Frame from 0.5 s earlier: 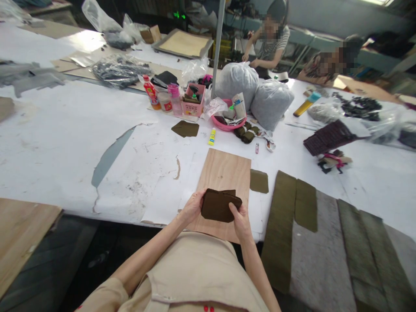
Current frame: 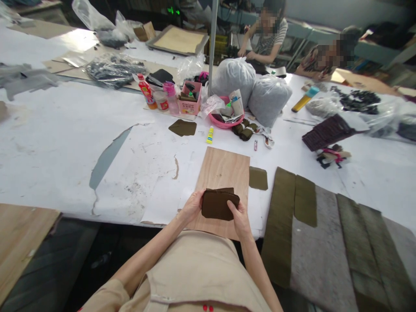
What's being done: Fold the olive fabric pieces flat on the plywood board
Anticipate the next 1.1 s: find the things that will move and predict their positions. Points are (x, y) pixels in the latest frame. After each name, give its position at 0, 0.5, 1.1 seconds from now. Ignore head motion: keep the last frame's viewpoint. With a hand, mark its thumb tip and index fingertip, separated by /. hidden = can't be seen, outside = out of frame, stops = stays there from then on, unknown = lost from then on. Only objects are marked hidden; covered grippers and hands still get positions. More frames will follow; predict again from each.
left hand: (206, 189)/(214, 192) (216, 200)/(218, 195) (218, 201)/(220, 198)

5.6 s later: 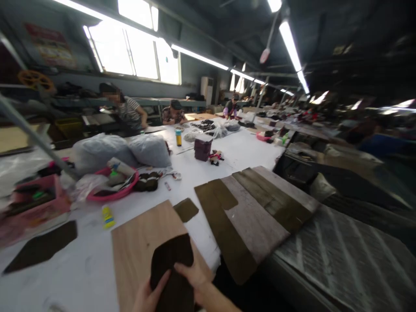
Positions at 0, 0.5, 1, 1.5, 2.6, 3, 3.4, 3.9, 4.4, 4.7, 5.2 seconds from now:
olive fabric pieces: (173, 270) (168, 275) (168, 282) (172, 280) (148, 273) (145, 270) (148, 266) (150, 244) (150, 238) stops
left hand: (171, 268)/(171, 267) (164, 271)/(166, 266) (164, 274)/(167, 268) (167, 272)/(166, 267) (143, 268)/(147, 266) (142, 264)/(145, 263) (145, 258)/(147, 259) (145, 244)/(141, 242) (135, 247)/(135, 242) (132, 246)/(135, 244) (137, 256)/(135, 249)
right hand: (178, 263)/(179, 251) (171, 272)/(175, 255) (170, 273)/(171, 264) (174, 264)/(170, 261) (149, 257)/(151, 254) (147, 255)/(150, 253) (149, 253)/(152, 248) (154, 238)/(158, 234) (156, 248)/(151, 245) (156, 252)/(150, 252) (155, 256)/(149, 256)

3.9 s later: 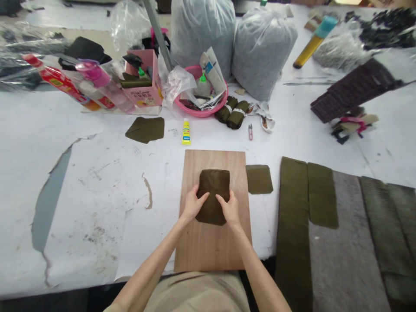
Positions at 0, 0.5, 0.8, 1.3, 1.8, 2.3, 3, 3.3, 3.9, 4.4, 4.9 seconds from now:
olive fabric pieces: (213, 196) (213, 187) (213, 187) (214, 188) stops
left hand: (208, 193)/(205, 185) (200, 187)/(201, 180) (198, 183)/(200, 181) (199, 196)/(200, 188) (202, 216)/(203, 210) (202, 207)/(206, 202) (203, 199)/(205, 192) (202, 199)/(206, 194) (202, 200)/(205, 194) (203, 205)/(207, 200) (203, 206)/(206, 201)
right hand: (218, 194)/(222, 189) (215, 200)/(212, 194) (215, 205)/(210, 200) (212, 206)/(208, 201) (212, 205)/(208, 201) (212, 205)/(207, 201) (212, 205)/(208, 201) (213, 201)/(208, 196) (218, 204)/(215, 197) (217, 204)/(213, 199) (215, 190)/(214, 186)

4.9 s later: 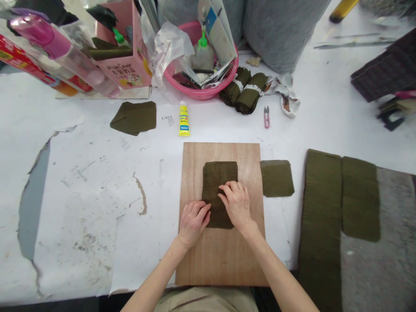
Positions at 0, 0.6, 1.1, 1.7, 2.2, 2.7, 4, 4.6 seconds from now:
left hand: (207, 212)/(210, 206) (207, 212)/(210, 206) (208, 204)/(206, 189) (211, 199)/(213, 187) (212, 200)/(218, 192) (211, 202)/(208, 203) (207, 203)/(202, 206) (207, 202)/(202, 206)
right hand: (222, 194)/(220, 189) (221, 192)/(221, 194) (225, 202)/(222, 196) (231, 199)/(230, 199) (232, 202)/(229, 201) (230, 207)/(230, 210) (234, 197)/(236, 195) (233, 197)/(234, 201)

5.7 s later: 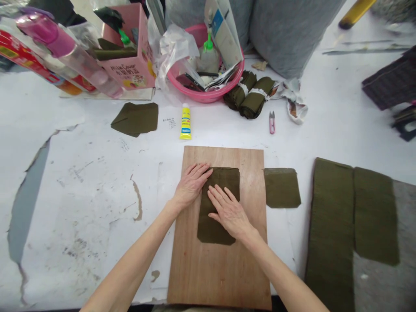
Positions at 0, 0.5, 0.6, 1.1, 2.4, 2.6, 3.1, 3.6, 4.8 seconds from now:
left hand: (205, 180)/(214, 172) (204, 180)/(213, 172) (204, 180)/(213, 172) (204, 180)/(214, 172) (204, 180)/(213, 172) (204, 180)/(213, 172) (204, 180)/(214, 172) (204, 180)/(213, 172) (207, 212)/(211, 203)
right hand: (213, 214)/(209, 194) (211, 223)/(206, 201) (213, 218)/(209, 196) (217, 223)/(218, 200) (205, 224)/(206, 200) (209, 224)/(212, 200) (220, 226)/(226, 204) (218, 222)/(223, 201) (232, 216)/(233, 219)

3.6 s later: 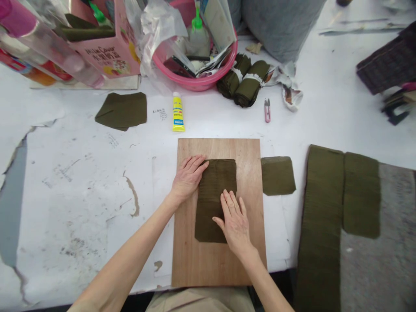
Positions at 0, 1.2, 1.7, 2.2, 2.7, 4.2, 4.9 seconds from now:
left hand: (200, 172)/(209, 163) (205, 203)/(208, 195) (206, 201)/(199, 204) (206, 199)/(199, 204) (205, 198)/(199, 204) (207, 196)/(200, 201) (204, 195)/(200, 195)
right hand: (216, 211)/(220, 192) (230, 205)/(231, 208) (233, 203)/(233, 200) (232, 202)/(234, 197) (232, 201)/(234, 198) (231, 200)/(232, 203) (232, 199)/(235, 198)

